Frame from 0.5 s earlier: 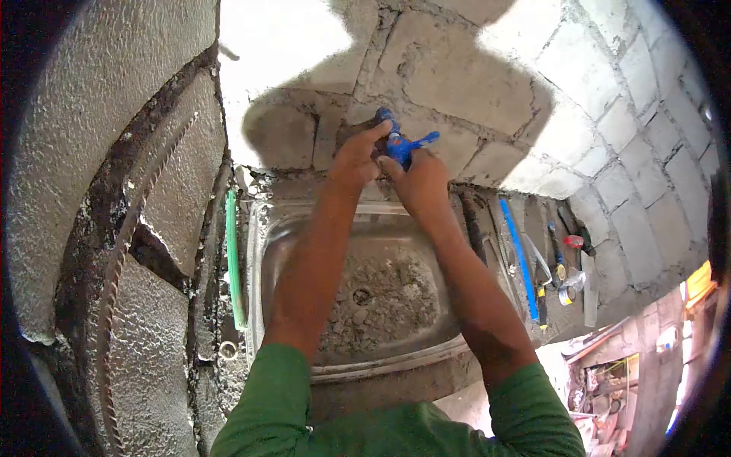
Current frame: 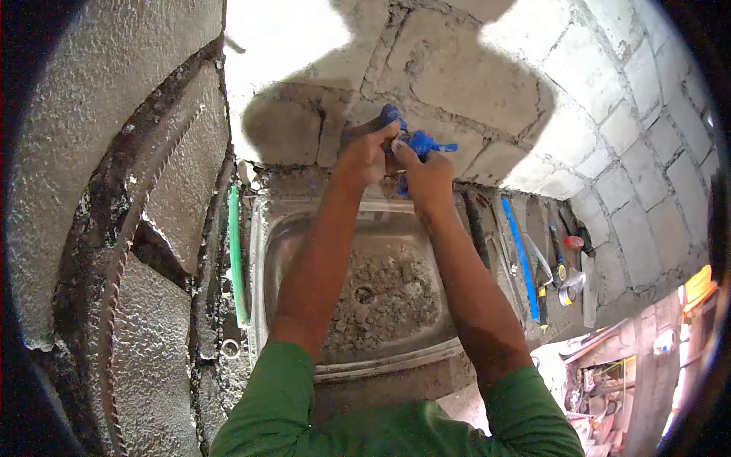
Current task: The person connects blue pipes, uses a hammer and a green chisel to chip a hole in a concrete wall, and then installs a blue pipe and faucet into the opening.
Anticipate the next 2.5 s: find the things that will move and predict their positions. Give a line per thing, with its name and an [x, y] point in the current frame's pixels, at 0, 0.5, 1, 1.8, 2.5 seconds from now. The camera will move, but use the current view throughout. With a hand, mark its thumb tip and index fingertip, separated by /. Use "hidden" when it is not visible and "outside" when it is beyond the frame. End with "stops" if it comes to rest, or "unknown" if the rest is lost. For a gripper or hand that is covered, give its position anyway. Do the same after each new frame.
right hand: [400, 146]/[409, 164] [414, 191]/[417, 187] [435, 171]/[435, 160] [437, 169]/[430, 158] [428, 178]/[439, 147]

